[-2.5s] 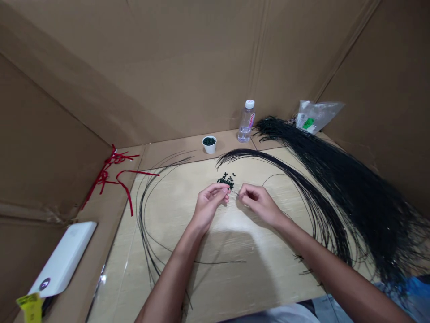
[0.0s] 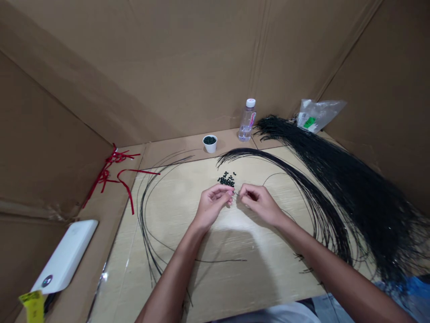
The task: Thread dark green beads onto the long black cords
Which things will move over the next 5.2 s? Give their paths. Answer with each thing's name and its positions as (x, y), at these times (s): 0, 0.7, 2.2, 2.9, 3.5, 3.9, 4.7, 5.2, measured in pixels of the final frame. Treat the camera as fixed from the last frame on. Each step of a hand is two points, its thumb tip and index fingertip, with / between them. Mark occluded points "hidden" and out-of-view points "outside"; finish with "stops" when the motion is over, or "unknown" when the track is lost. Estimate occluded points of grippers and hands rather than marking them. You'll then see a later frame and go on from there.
dark green bead: hidden hidden hidden hidden hidden (221, 187) (231, 188) (232, 188)
left hand: (236, 192)/(234, 191) (237, 194)/(235, 192) (239, 199)/(236, 196) (225, 188)/(225, 190) (215, 187)/(217, 186) (219, 189)/(222, 188) (233, 192)/(229, 188) (233, 191)/(231, 188)

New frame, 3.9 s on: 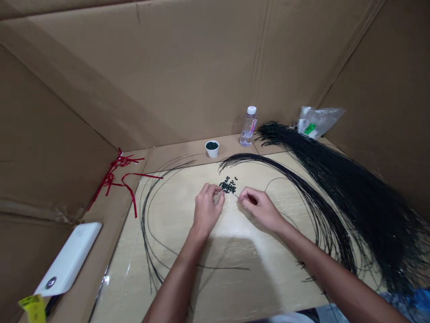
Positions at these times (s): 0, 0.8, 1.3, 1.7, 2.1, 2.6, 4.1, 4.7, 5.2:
dark green bead: (223, 192) (232, 193) (234, 193) (234, 193) (235, 193) (235, 194) (236, 196) (238, 199) (237, 200)
left hand: (221, 193)/(224, 192) (235, 196)/(231, 193) (235, 196)/(233, 193) (235, 196)/(233, 192) (235, 196)/(234, 193) (235, 196)/(234, 193) (237, 198)/(236, 195) (239, 201)/(236, 195) (238, 198)/(235, 198)

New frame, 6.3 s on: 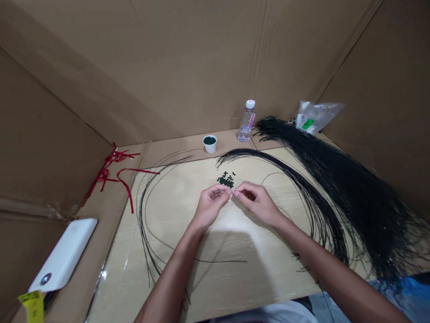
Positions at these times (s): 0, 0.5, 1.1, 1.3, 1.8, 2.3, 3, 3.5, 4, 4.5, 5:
dark green bead: hidden hidden (226, 186) (226, 186) (229, 186) (229, 188) (230, 188) (231, 188) (231, 188) (233, 190) (234, 192)
left hand: (231, 190)/(230, 192) (221, 190)/(224, 189) (225, 189)/(228, 190) (227, 186)/(226, 188) (231, 188)/(229, 186) (232, 190)/(229, 187) (232, 190)/(229, 187) (233, 191)/(229, 188) (232, 191)/(229, 188) (235, 195)/(232, 191) (236, 196)/(232, 192)
right hand: (235, 193)/(235, 199) (238, 190)/(239, 195) (247, 178)/(247, 183) (241, 183)/(242, 189) (237, 191)/(238, 197) (237, 193)/(237, 198) (237, 194)/(237, 199) stops

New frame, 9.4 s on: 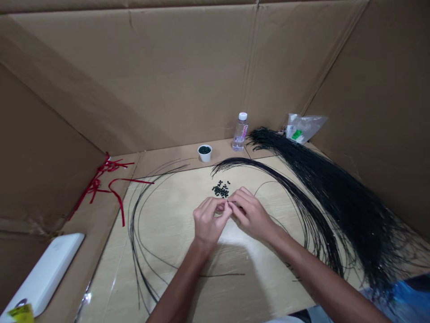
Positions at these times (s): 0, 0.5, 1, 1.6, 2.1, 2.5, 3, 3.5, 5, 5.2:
long black cord: (265, 183) (266, 187) (267, 189) (266, 188) (239, 198) (239, 188) (248, 190) (250, 173) (362, 169) hidden
left hand: (225, 203)/(228, 206) (210, 198)/(213, 199) (225, 203)/(226, 192) (221, 204)/(223, 207) (206, 200)/(205, 201) (185, 193)/(182, 196) (180, 190)/(180, 194) (180, 187)/(179, 191) (245, 124)/(240, 127) (256, 125)/(249, 126)
right hand: (231, 203)/(227, 209) (235, 208)/(233, 208) (236, 203)/(236, 210) (236, 203)/(233, 206) (252, 200)/(250, 207) (273, 188)/(273, 196) (296, 184)/(291, 189) (335, 164)/(319, 176) unknown

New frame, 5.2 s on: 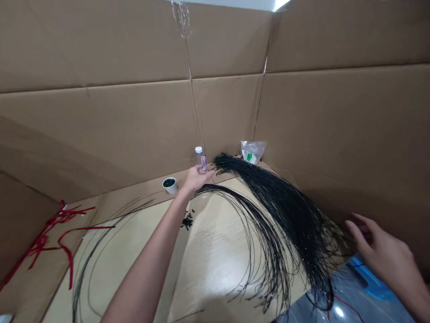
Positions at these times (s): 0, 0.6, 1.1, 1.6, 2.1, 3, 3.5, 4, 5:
long black cord: (94, 310) (94, 310) (94, 310) outside outside outside outside outside (151, 315)
long black cord: hidden hidden hidden hidden hidden (179, 146) (174, 165) (165, 198) (168, 237)
left hand: (208, 162)/(205, 161) (138, 229)/(137, 233) (114, 244)/(116, 244) (122, 246)/(127, 246) (150, 249)/(155, 245) (148, 252)/(149, 252) (144, 251)/(145, 255) (149, 251)/(151, 253) (178, 256)/(178, 257)

